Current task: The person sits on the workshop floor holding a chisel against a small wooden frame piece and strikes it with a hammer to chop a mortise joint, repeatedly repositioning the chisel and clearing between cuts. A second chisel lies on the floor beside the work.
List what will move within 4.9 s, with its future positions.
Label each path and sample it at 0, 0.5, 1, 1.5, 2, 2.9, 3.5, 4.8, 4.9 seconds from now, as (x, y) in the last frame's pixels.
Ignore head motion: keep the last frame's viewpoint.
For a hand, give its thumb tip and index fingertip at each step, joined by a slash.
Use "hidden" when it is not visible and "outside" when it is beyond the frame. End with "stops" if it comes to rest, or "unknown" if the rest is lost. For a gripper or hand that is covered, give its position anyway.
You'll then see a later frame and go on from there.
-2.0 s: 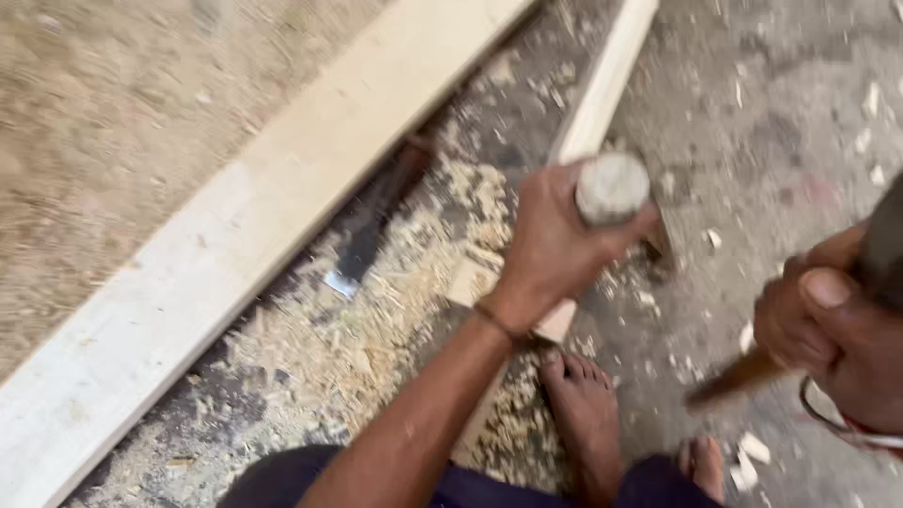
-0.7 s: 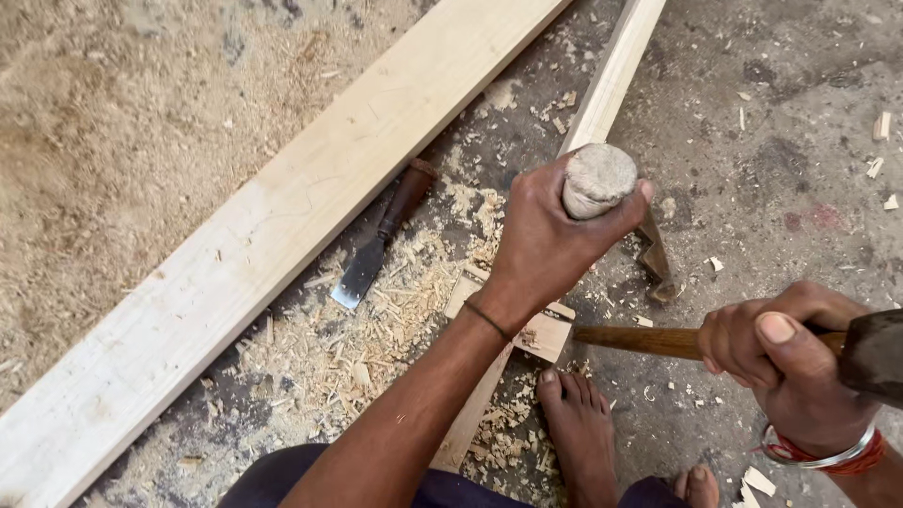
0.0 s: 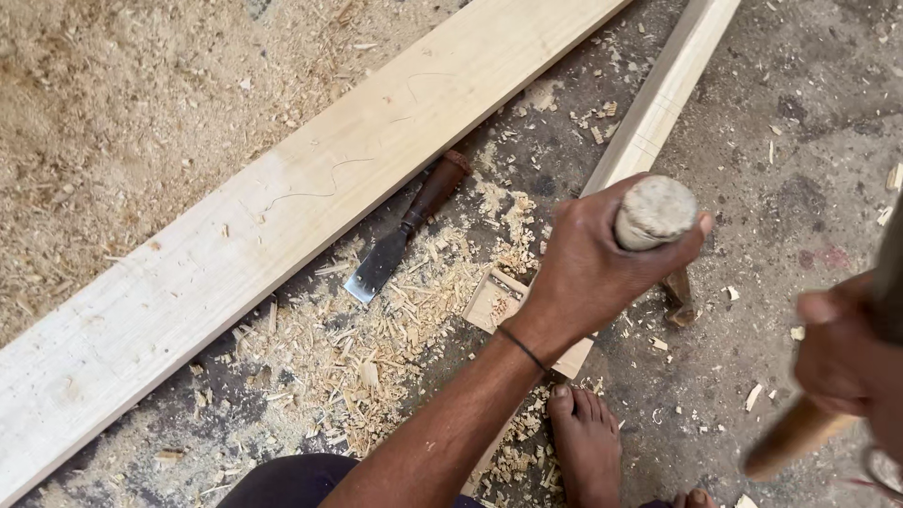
narrow chisel with pale-capped handle: (649, 220) (658, 207) (675, 283) (660, 211) (650, 197) (656, 211) (655, 203) stops
iron-headed hammer with wooden handle: (851, 370) (859, 263) (829, 256) (889, 308) (868, 242) (858, 293) (869, 325) (900, 382) (899, 381)
left hand: (703, 236)/(679, 203) (705, 233)/(691, 195) (710, 306)/(705, 250) (709, 234)/(682, 199) (694, 218)/(668, 176) (704, 241)/(693, 222) (703, 228)/(682, 197) (707, 229)/(690, 193) (706, 225)/(689, 193)
right hand: (678, 324)/(664, 323) (563, 410)/(569, 394) (563, 416)/(567, 399) (801, 249)/(775, 245) (779, 238)/(753, 238) (769, 288)/(805, 333) (795, 297)/(839, 362) (569, 406)/(574, 396) (566, 402)/(573, 394)

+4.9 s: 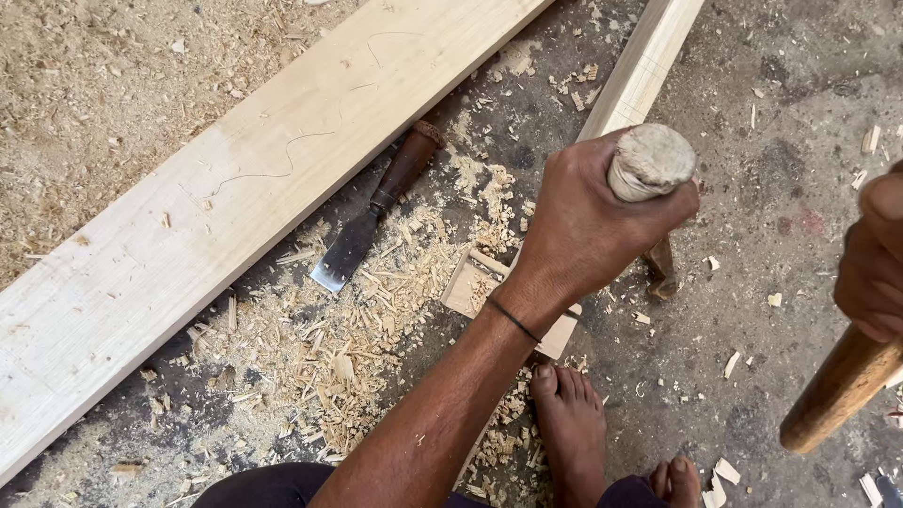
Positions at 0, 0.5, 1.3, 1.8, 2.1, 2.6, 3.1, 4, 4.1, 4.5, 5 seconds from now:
narrow chisel with pale-capped handle: (646, 169) (652, 156) (665, 181) (633, 161) (639, 163) (643, 170) (640, 163) (635, 180) (629, 173) (611, 146) (611, 194)
iron-headed hammer with wooden handle: (868, 341) (864, 343) (854, 323) (838, 305) (844, 305) (843, 317) (854, 297) (773, 251) (819, 279) (795, 337) (807, 349)
left hand: (696, 197)/(678, 163) (698, 187)/(682, 154) (715, 204)/(688, 165) (686, 177)/(658, 147) (698, 186)/(676, 164) (698, 191)/(678, 171) (696, 187)/(679, 164) (676, 217)/(669, 196) (671, 212)/(660, 193) (674, 170)/(655, 166) (648, 194)/(635, 185)
right hand: (549, 376)/(555, 367) (541, 376)/(550, 363) (803, 263)/(834, 329) (784, 263)/(830, 337) (801, 261)/(840, 334) (822, 257)/(861, 341) (767, 268)/(805, 323) (705, 264)/(724, 284) (730, 279)/(745, 310) (785, 318)/(782, 348) (776, 322)/(760, 356)

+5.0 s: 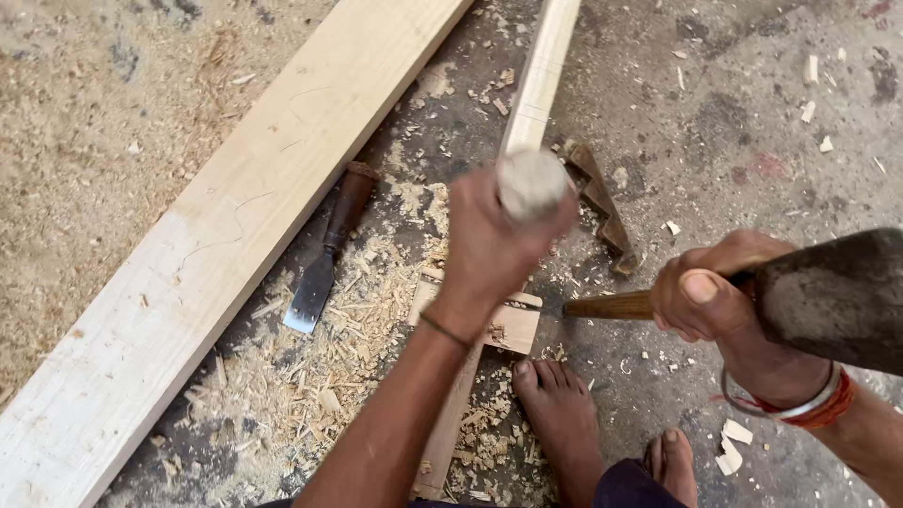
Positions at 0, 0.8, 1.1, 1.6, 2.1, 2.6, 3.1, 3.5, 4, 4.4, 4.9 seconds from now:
narrow chisel with pale-capped handle: (529, 192) (638, 155) (575, 131) (543, 133) (519, 158) (375, 192) (319, 314) (344, 320) stops
wide chisel with reddish-brown handle: (332, 248) (332, 248) (332, 248) (332, 248) (332, 248) (332, 248) (332, 248) (340, 210) (348, 200) (401, 193) (490, 250)
iron-headed hammer with wooden handle: (734, 299) (754, 264) (751, 265) (739, 275) (741, 284) (735, 287) (720, 292) (720, 288) (728, 299) (738, 297) (750, 318)
left hand: (563, 184)/(555, 177) (554, 144)/(525, 141) (551, 123)/(535, 147) (540, 126)/(515, 129) (574, 154)/(558, 152) (483, 68)/(454, 86) (420, 226)/(390, 217) (365, 212)/(354, 210) (377, 214)/(344, 182) (478, 186)/(412, 144) (558, 253)/(530, 202)
right hand: (695, 280)/(699, 314) (732, 226)/(737, 277) (729, 237)/(729, 269) (736, 237)/(739, 290) (737, 242)/(752, 314) (746, 237)/(753, 309) (776, 239)/(769, 302) (786, 236)/(778, 289) (743, 259)/(756, 321) (731, 265)/(724, 294) (779, 285)/(780, 347)

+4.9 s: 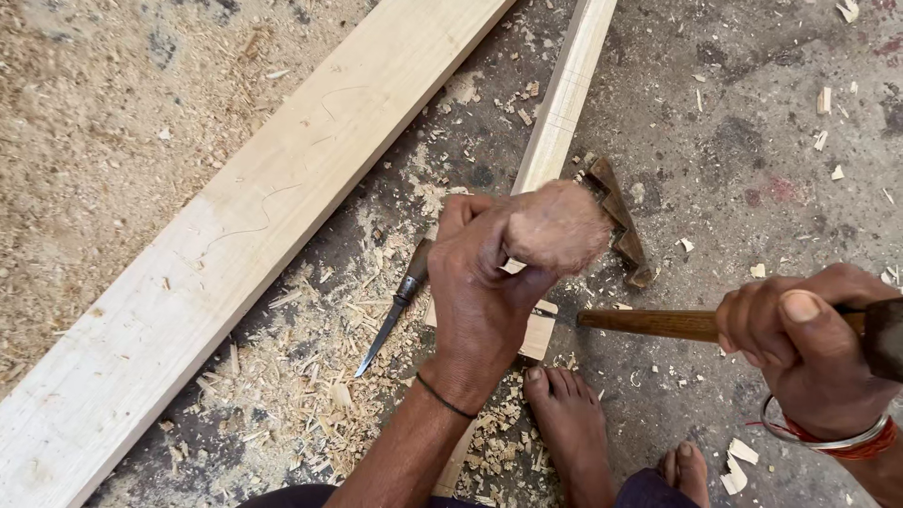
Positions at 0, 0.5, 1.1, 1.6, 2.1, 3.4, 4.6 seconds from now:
wide chisel with reddish-brown handle: (533, 243) (443, 214) (484, 243) (623, 399) (441, 207) (492, 220) (511, 250)
iron-headed hammer with wooden handle: (769, 332) (778, 314) (773, 314) (770, 320) (761, 325) (756, 329) (767, 255)
left hand: (584, 256)/(561, 205) (508, 202)/(502, 212) (558, 235)/(542, 235) (688, 415)/(671, 386) (504, 204)/(486, 173) (580, 211)/(566, 195) (583, 257)/(559, 220)
right hand: (801, 299)/(797, 362) (829, 265)/(824, 335) (814, 277)/(798, 299) (799, 283)/(800, 335) (806, 292)/(794, 319) (791, 298)/(777, 343) (685, 317)/(697, 308)

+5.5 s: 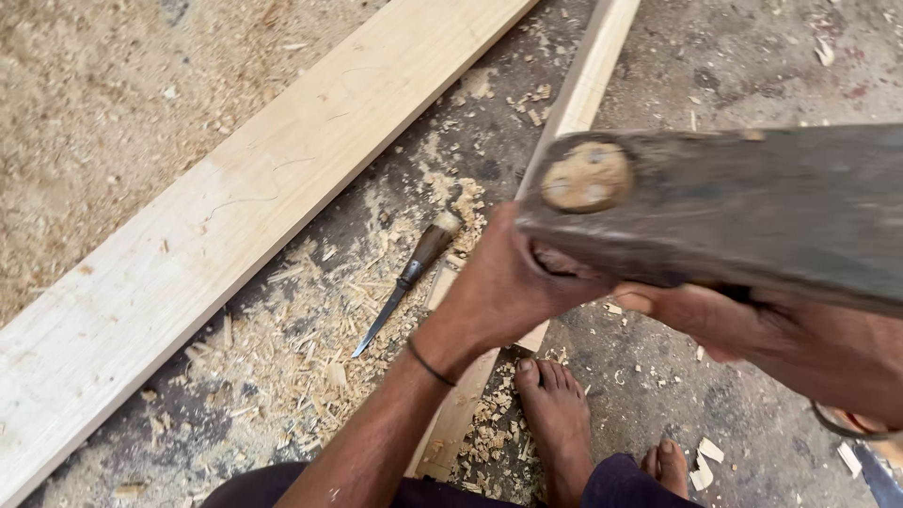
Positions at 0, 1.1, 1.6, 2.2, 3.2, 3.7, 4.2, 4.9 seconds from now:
wide chisel with reddish-brown handle: (562, 258) (557, 219) (564, 217) (566, 215) (587, 229) (635, 236) (649, 233) (625, 232)
iron-headed hammer with wooden handle: (734, 254) (767, 266) (772, 263) (775, 266) (814, 224) (787, 187) (781, 187) (774, 187)
left hand: (620, 295)/(618, 224) (617, 259)/(611, 214) (620, 257)/(615, 219) (621, 258)/(617, 221) (634, 266)/(620, 205) (676, 285)/(671, 205) (688, 287)/(683, 197) (666, 275)/(669, 203)
right hand: (642, 331)/(651, 298) (698, 297)/(755, 332) (706, 291)/(774, 342) (716, 299)/(768, 340) (694, 283)/(689, 299) (546, 368)/(554, 357) (549, 364)/(558, 352) (550, 360)/(559, 353)

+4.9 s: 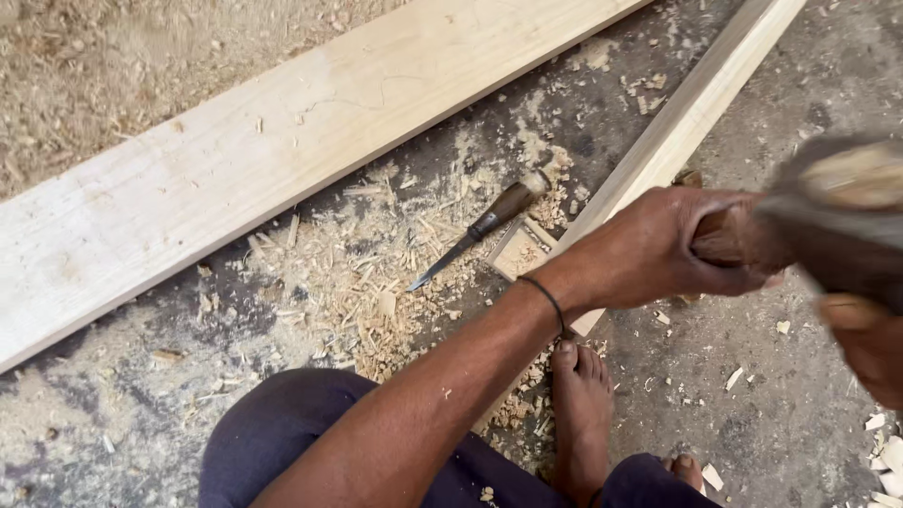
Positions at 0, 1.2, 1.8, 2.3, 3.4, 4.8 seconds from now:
wide chisel with reddish-brown handle: (722, 237) (732, 208) (729, 235) (729, 212) (759, 234) (687, 183)
iron-headed hammer with wooden handle: (854, 240) hidden (838, 210) hidden hidden (837, 388)
left hand: (759, 289)/(779, 220) (771, 264)/(768, 178) (764, 287)/(774, 210) (764, 268)/(763, 180) (780, 291)/(795, 196) (764, 259)/(759, 210)
right hand: (569, 349)/(574, 347) (573, 349)/(572, 356) (569, 355)/(573, 349) (569, 351)/(574, 349) (568, 354)/(578, 344) (884, 341)/(869, 363)

